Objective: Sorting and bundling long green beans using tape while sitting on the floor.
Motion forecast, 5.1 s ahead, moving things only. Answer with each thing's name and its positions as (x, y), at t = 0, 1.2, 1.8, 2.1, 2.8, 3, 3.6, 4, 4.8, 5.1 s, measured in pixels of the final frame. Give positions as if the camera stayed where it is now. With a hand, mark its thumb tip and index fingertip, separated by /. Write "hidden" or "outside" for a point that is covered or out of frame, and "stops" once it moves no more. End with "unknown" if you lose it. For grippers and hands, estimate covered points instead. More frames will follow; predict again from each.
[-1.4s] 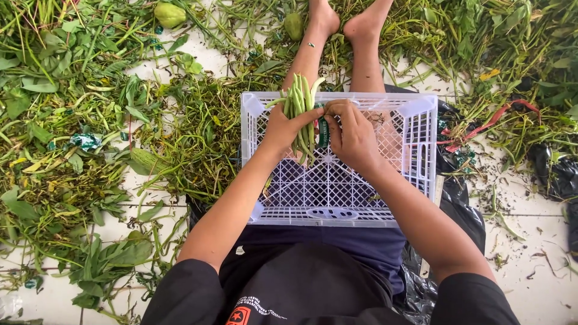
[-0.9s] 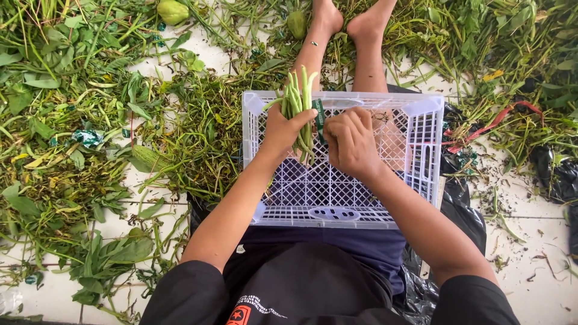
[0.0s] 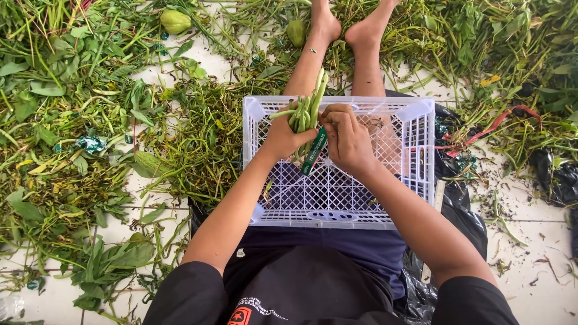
bunch of green beans: (305, 116) (294, 112) (284, 106) (284, 107) (291, 113) (296, 114) (305, 117) (306, 120) stops
roll of green tape: (314, 150) (317, 143) (312, 122) (318, 130) (332, 131) (331, 133) (333, 133) (334, 131) (336, 129) (339, 132)
left hand: (316, 133)/(311, 114) (312, 123)/(305, 109) (308, 113)/(299, 101) (307, 114)/(299, 99) (307, 115)/(299, 112) (317, 108)/(307, 115) (320, 110)/(311, 115) (323, 123)/(315, 115) (315, 116)/(310, 115) (324, 121)/(315, 120)
right hand: (327, 120)/(327, 121) (315, 140)/(319, 124) (311, 129)/(314, 111) (320, 126)/(317, 115) (325, 120)/(326, 120) (317, 127)/(322, 126) (314, 130)/(325, 124) (320, 129)/(327, 123) (325, 120)/(325, 112) (321, 124)/(324, 121)

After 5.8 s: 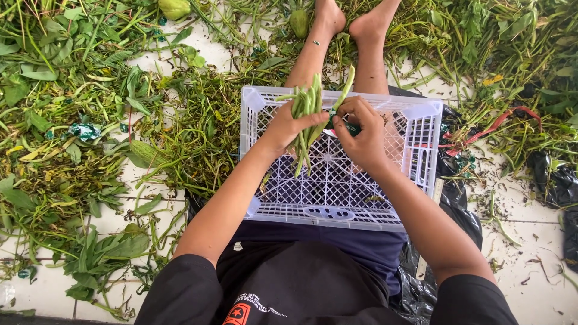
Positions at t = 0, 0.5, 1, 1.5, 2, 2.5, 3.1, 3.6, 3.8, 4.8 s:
bunch of green beans: (309, 116) (296, 101) (277, 91) (298, 100) (291, 97) (295, 100) (290, 100) (302, 104) (314, 105) (314, 66)
roll of green tape: (343, 128) (341, 123) (317, 145) (334, 136) (327, 135) (332, 131) (334, 127) (344, 121) (351, 125) (355, 100)
left hand: (327, 117)/(317, 114) (313, 101)/(307, 95) (309, 83)/(289, 83) (328, 100)/(298, 86) (315, 93)/(288, 87) (323, 99)/(303, 95) (316, 96)/(295, 91) (339, 106)/(310, 97) (351, 111)/(335, 105) (346, 81)/(343, 68)
right hand: (334, 114)/(338, 116) (362, 102)/(359, 103) (335, 114)/(330, 120) (337, 103)/(327, 116) (338, 104)/(328, 114) (343, 102)/(333, 112) (352, 100)/(340, 106) (361, 101)/(351, 107) (365, 102)/(355, 108) (366, 86)/(366, 82)

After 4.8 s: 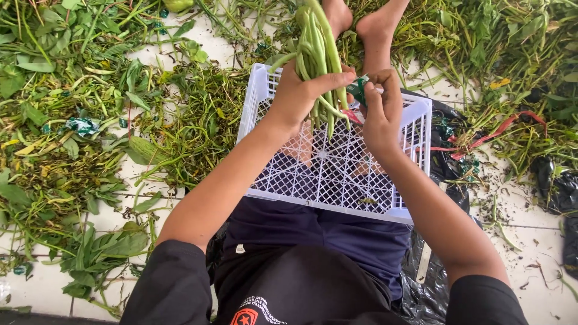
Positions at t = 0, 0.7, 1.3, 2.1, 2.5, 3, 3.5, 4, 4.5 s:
bunch of green beans: (318, 65) (309, 103) (314, 106) (315, 106) (313, 108) (306, 106) (304, 104) (306, 106) (310, 106)
roll of green tape: (358, 99) (341, 124) (336, 126) (341, 123) (340, 128) (348, 117) (320, 137) (320, 130) (329, 127)
left hand: (350, 81)/(347, 68) (339, 98)/(312, 105) (334, 100)/(322, 115) (325, 117)/(325, 111) (333, 111)/(328, 112) (318, 97)/(315, 106) stops
right hand: (369, 86)/(369, 82) (332, 113)/(338, 115) (316, 122)/(328, 122) (319, 119)/(334, 118) (319, 118)/(345, 110) (340, 113)/(342, 107) (304, 130)/(317, 133) (307, 123)/(316, 128) (313, 111)/(322, 126)

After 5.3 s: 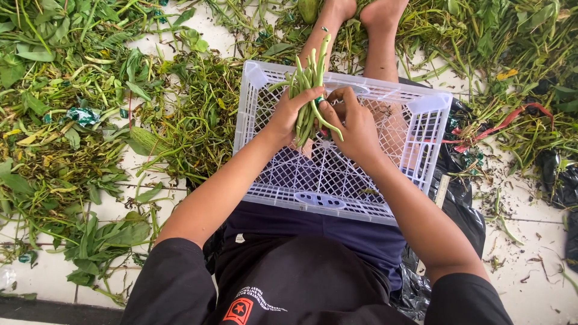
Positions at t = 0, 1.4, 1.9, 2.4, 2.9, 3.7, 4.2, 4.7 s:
bunch of green beans: (308, 94) (308, 99) (293, 87) (291, 84) (283, 78) (284, 77) (297, 79) (284, 77)
roll of green tape: (329, 125) (360, 117) (337, 117) (320, 120) (318, 129) (317, 135) (322, 135) (343, 114)
left hand: (318, 90)/(319, 92) (325, 93)/(317, 103) (309, 82)/(303, 91) (315, 85)/(300, 85) (305, 78)/(293, 82) (302, 79)/(299, 85) (323, 91)/(308, 85) (304, 77)/(293, 80)
right hand: (322, 104)/(330, 100) (337, 105)/(343, 101) (323, 115)/(321, 107) (314, 120)/(313, 119) (304, 129)/(314, 128) (302, 133)/(315, 136) (307, 132)/(315, 136) (324, 117)/(329, 110)

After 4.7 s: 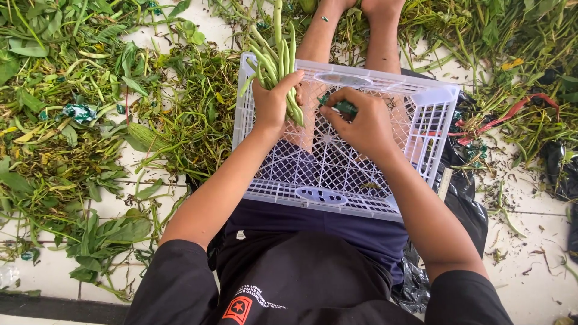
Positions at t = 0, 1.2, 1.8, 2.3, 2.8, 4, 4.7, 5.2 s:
bunch of green beans: (281, 70) (299, 80) (292, 78) (297, 85) (294, 82) (297, 84) (311, 93) (316, 93)
roll of green tape: (343, 108) (357, 108) (348, 108) (338, 112) (344, 111) (343, 119) (340, 123) (342, 124)
left hand: (302, 70)/(291, 73) (317, 93)/(310, 89) (313, 91)/(309, 90) (321, 101)/(311, 89) (316, 94)/(311, 95) (321, 93)/(308, 86) (334, 99)/(321, 98) (338, 105)/(327, 101)
right hand: (324, 111)/(328, 104) (340, 101)/(349, 94) (332, 104)/(341, 94) (330, 110)/(331, 94) (334, 98)/(334, 97) (338, 104)/(339, 106) (324, 115)/(330, 115) (327, 112)/(334, 109)

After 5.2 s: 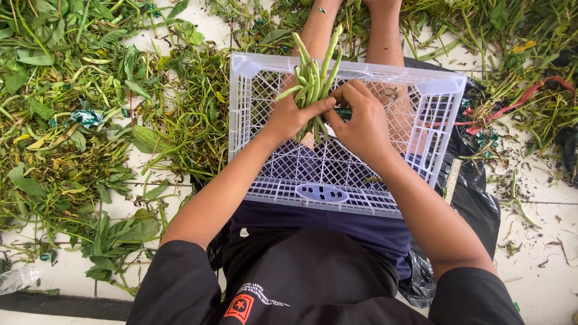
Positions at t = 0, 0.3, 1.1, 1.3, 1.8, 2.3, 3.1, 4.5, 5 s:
bunch of green beans: (313, 87) (312, 86) (307, 85) (307, 85) (311, 88) (315, 86) (323, 87) (335, 87) (338, 84)
roll of green tape: (341, 117) (342, 119) (342, 113) (342, 112) (333, 118) hidden hidden (321, 118) (324, 113)
left hand: (336, 98)/(326, 94) (327, 96)/(323, 97) (322, 94)/(319, 89) (324, 94)/(319, 88) (325, 99)/(320, 93) (336, 97)/(324, 97) (330, 78)/(338, 76) (322, 113)/(327, 79) (322, 131)/(318, 133)
right hand: (325, 106)/(333, 102) (326, 102)/(341, 79) (334, 106)/(333, 99) (332, 107)/(331, 101) (327, 107)/(327, 112) (327, 109)/(329, 112) (314, 119)/(325, 101) (331, 113)/(341, 105) (337, 107)/(343, 99)

